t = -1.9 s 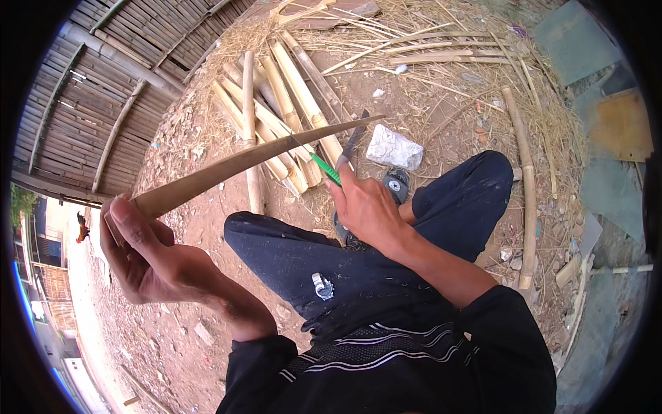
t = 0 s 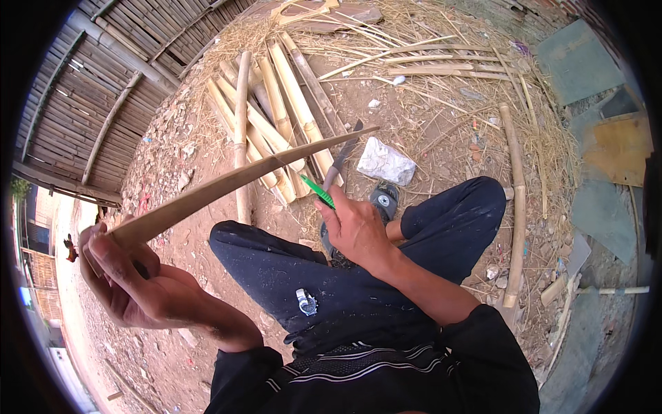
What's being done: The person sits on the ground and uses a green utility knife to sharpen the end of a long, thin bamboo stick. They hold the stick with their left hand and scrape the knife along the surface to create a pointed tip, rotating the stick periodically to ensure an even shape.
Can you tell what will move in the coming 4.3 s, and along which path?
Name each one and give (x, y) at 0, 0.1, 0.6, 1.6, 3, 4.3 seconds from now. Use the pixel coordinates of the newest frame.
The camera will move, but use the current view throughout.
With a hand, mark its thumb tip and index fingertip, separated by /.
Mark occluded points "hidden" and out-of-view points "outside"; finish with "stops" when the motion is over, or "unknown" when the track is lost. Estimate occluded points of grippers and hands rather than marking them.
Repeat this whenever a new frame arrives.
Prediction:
long thin bamboo stick: (246, 174) (237, 171) (232, 183) (197, 195) (242, 169) (261, 160)
green utility knife: (321, 193) (312, 195) (316, 177) (330, 178) (337, 170) (339, 157)
left hand: (91, 231)/(92, 216) (90, 221)/(92, 209) (88, 238)/(91, 223) (105, 239)/(104, 217) (94, 234)/(96, 208) (84, 239)/(88, 213)
right hand: (323, 207)/(331, 197) (315, 212)/(323, 200) (327, 191)/(334, 185) (326, 194)/(335, 184) (333, 182)/(343, 183) (339, 173)/(347, 172)

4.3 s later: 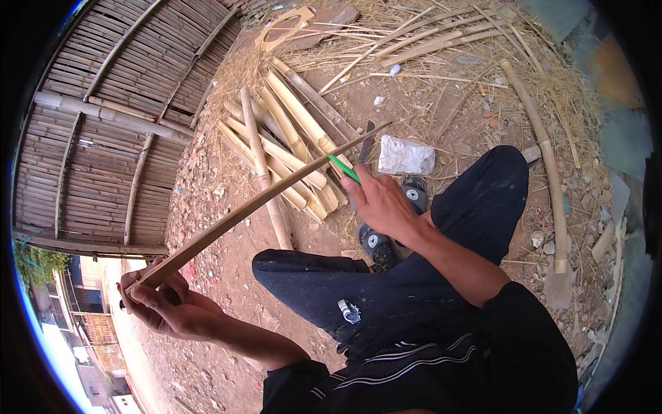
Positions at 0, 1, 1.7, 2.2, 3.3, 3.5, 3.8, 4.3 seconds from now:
long thin bamboo stick: (265, 197) (262, 197) (256, 210) (259, 203) (250, 218) (250, 215) (252, 216) (257, 204)
green utility knife: (345, 170) (342, 175) (355, 161) (346, 162) (339, 169) (339, 171) (338, 177) (347, 156)
left hand: (131, 293)/(130, 273) (133, 286)/(135, 269) (138, 294)/(141, 276) (136, 294)/(137, 278) (148, 298)/(147, 278) (149, 295)/(145, 276) (148, 299)/(144, 279) (140, 286)/(142, 273)
right hand: (348, 185)/(358, 181) (344, 184)/(354, 184) (357, 170)/(366, 176) (364, 167)/(372, 175) (343, 178)/(356, 193) (341, 179)/(355, 190) (340, 185)/(354, 194) (346, 163)/(357, 175)

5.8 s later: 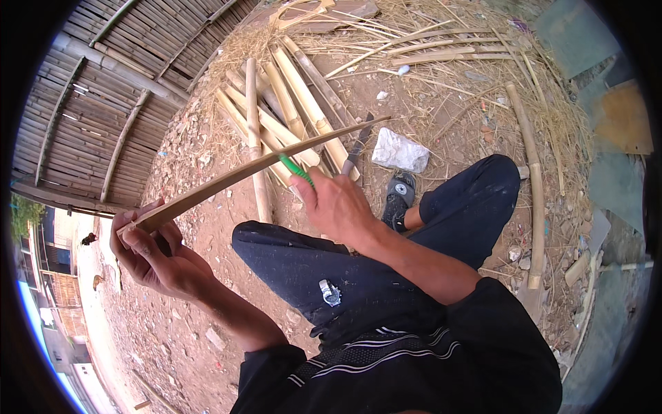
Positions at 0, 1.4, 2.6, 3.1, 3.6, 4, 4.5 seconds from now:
long thin bamboo stick: (254, 167) (253, 169) (275, 163) (263, 171) (264, 169) (265, 168) (262, 161)
green utility knife: (297, 170) (329, 156) (343, 160) (354, 158) (366, 156) (336, 159) (357, 150)
left hand: (120, 229)/(122, 209) (123, 238)/(128, 214) (129, 249)/(130, 215) (127, 251)/(131, 216) (122, 248)/(125, 218) (122, 252)/(126, 221) (122, 233)/(124, 210)
right hand: (308, 178)/(322, 188) (339, 159)/(352, 173) (350, 170)/(349, 163) (355, 170)/(360, 170) (368, 165)/(376, 174) (345, 168)/(353, 177) (353, 155)/(361, 162)

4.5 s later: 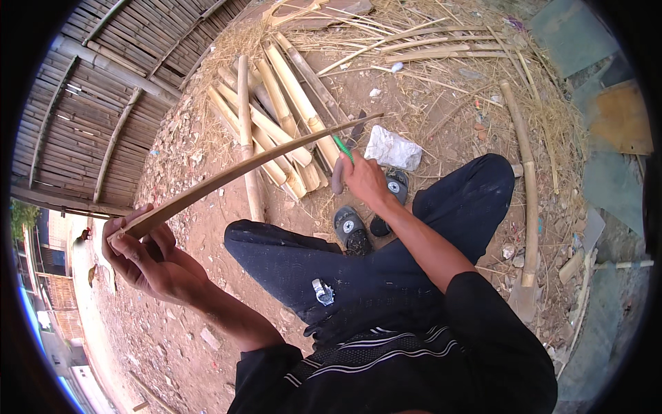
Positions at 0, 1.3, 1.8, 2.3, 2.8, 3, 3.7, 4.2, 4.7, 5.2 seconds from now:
long thin bamboo stick: (248, 165) (242, 178) (236, 180) (247, 171) (253, 161) (250, 165) (242, 165) (243, 183) (260, 174) (271, 171)
green utility knife: (344, 149) (340, 164) (311, 171) (353, 151) (359, 135) (367, 145) (311, 170) (313, 185) (359, 155) (345, 155)
left hand: (112, 243)/(113, 219) (118, 263)/(125, 228) (117, 257)/(124, 232) (115, 251)/(121, 226) (112, 239)/(120, 222) (108, 241)/(116, 224) (112, 248)/(125, 223) (119, 272)/(131, 244) (118, 264)/(134, 238) (119, 265)/(130, 237)
right hand: (341, 155)/(349, 162) (334, 176)/(344, 185) (324, 178)/(333, 192) (344, 165)/(352, 173) (358, 140)/(367, 152) (367, 152)/(375, 161) (311, 186)/(324, 192) (321, 183)/(332, 190) (346, 160)/(352, 178) (347, 161)/(354, 180)

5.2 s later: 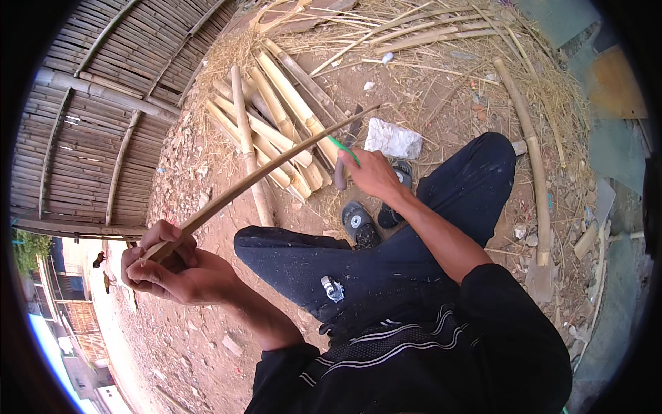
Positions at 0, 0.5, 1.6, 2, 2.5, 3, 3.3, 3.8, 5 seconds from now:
long thin bamboo stick: (264, 171) (252, 169) (250, 173) (252, 172) (257, 166) (258, 170) (250, 171) (244, 173) (240, 168)
green utility knife: (344, 149) (325, 165) (321, 160) (338, 149) (379, 143) (351, 143) (354, 140) (329, 143) (322, 150)
left hand: (127, 270)/(137, 245) (122, 264)/(135, 241) (128, 267)/(140, 250) (127, 267)/(139, 245) (126, 261)/(136, 237) (128, 270)/(138, 247) (126, 268)/(139, 244) (127, 253)/(129, 239) (126, 241)/(130, 234)
right hand: (346, 154)/(356, 173) (333, 162)/(347, 179) (327, 163)/(341, 174) (341, 154)/(350, 168) (378, 144)/(387, 158) (345, 150)/(354, 165) (345, 152)/(352, 165) (332, 151)/(342, 162) (332, 158)/(345, 174)

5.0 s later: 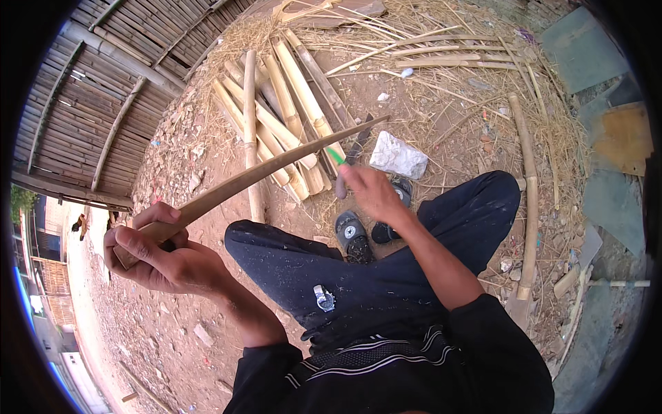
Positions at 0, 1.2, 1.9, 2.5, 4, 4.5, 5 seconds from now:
long thin bamboo stick: (264, 169) (258, 172) (258, 184) (254, 168) (280, 212) (247, 155) (286, 188)
green utility knife: (337, 157) (335, 157) (343, 163) (358, 155) (372, 185) (337, 219) (302, 249)
left hand: (121, 233)/(125, 223) (121, 222)/(127, 214) (72, 267)/(76, 243) (66, 226)/(76, 211) (105, 341)/(95, 288) (80, 290)/(90, 245) (211, 239)/(181, 231)
right hand: (347, 169)/(355, 186) (340, 162)/(348, 185) (350, 176)/(356, 178) (359, 163)/(365, 166) (364, 193)/(370, 198) (336, 237)/(348, 238) (305, 266)/(324, 259)

